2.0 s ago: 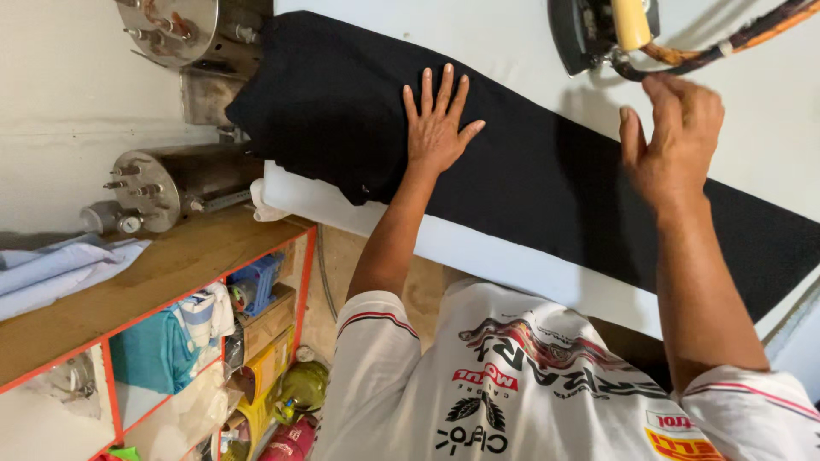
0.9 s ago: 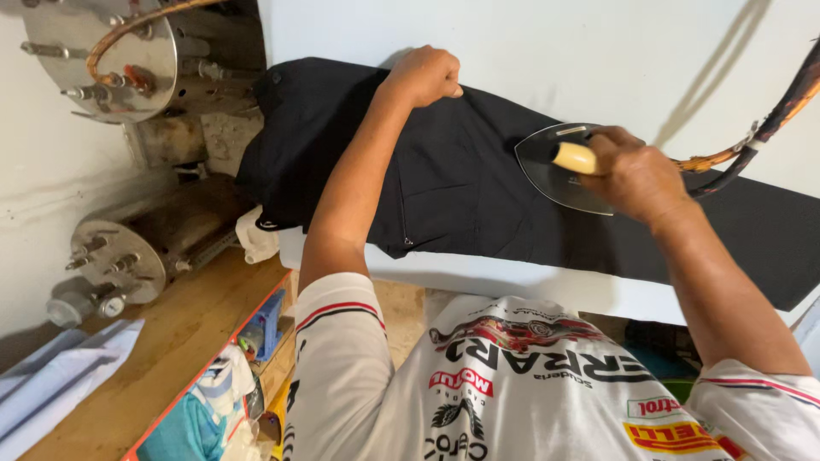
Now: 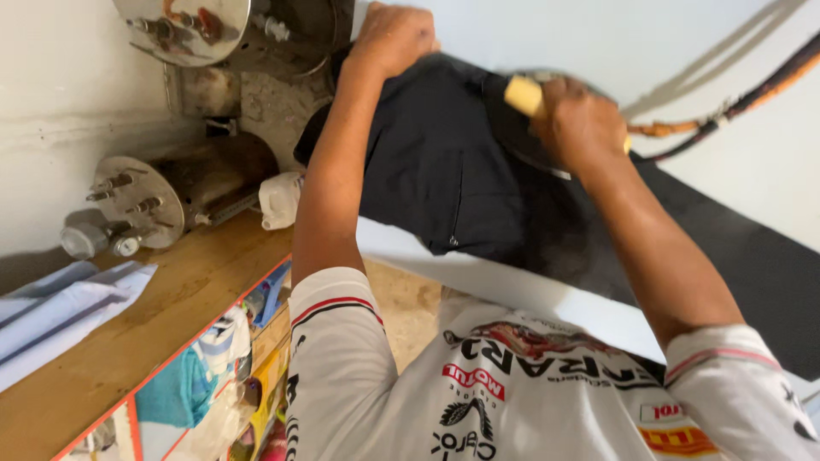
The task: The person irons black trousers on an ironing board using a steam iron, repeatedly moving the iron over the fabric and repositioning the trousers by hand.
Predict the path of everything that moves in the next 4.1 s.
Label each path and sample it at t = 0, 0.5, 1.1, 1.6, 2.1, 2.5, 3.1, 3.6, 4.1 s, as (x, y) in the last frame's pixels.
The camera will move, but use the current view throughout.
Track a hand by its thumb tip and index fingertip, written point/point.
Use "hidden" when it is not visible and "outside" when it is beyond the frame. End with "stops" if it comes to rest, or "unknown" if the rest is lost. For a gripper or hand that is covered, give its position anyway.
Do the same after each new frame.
steam iron with yellow handle: (545, 118) (625, 152) (608, 208) (726, 257) outside (701, 265) (619, 249) (584, 229) (580, 199)
black trousers: (519, 192) (554, 156) (554, 156) (554, 156) (554, 156) (554, 156) (593, 140) (594, 150) (597, 166)
left hand: (435, 49)/(421, 49) (480, 231)/(476, 183) (477, 221)/(467, 176) (459, 209)/(436, 172) (394, 174)/(369, 170) (392, 173)/(372, 169) (363, 135)/(344, 147) (359, 144)/(353, 149) (387, 106)/(354, 82)
right hand: (534, 122)/(554, 96) (628, 143)/(664, 134) (609, 208)/(630, 196) (720, 239)/(753, 242) (817, 270)/outside (704, 261)/(735, 264) (609, 253)/(640, 237) (577, 221)/(605, 211) (576, 193)/(605, 174)

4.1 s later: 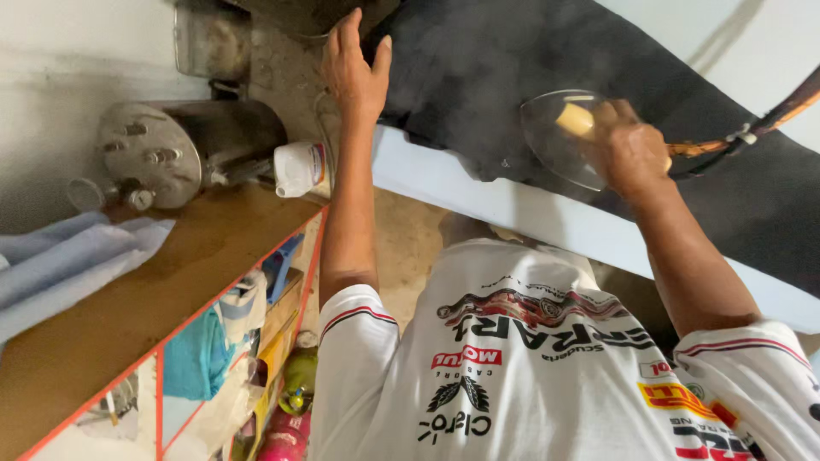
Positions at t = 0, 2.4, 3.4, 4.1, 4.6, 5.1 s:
black trousers: (589, 90) (589, 90) (584, 135) (573, 111) (562, 125) (560, 122)
left hand: (387, 39)/(356, 9) (701, 178)/(725, 141) (471, 3)/(455, 2) (406, 132)/(378, 119) (413, 106)/(393, 100) (402, 126)/(393, 124)
right hand: (572, 131)/(600, 111) outside (546, 23)/(548, 20) (432, 108)/(431, 95) (422, 130)/(424, 103) (418, 124)/(410, 86)

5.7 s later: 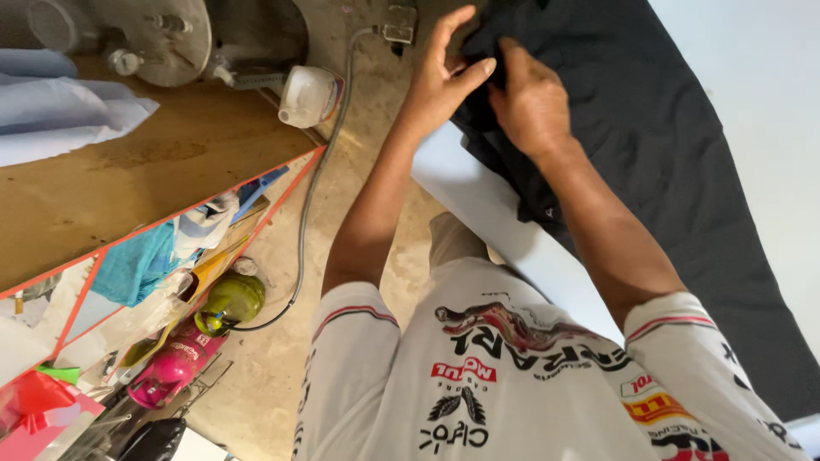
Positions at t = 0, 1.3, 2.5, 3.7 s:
black trousers: (647, 147) (655, 151) (661, 190) (663, 184)
left hand: (487, 67)/(468, 17) (462, 68)/(434, 31) (568, 23)/outside (586, 4)/outside
right hand: (486, 84)/(506, 34) (557, 115)/(557, 93) (705, 82)/(718, 64) (687, 87)/(693, 85)

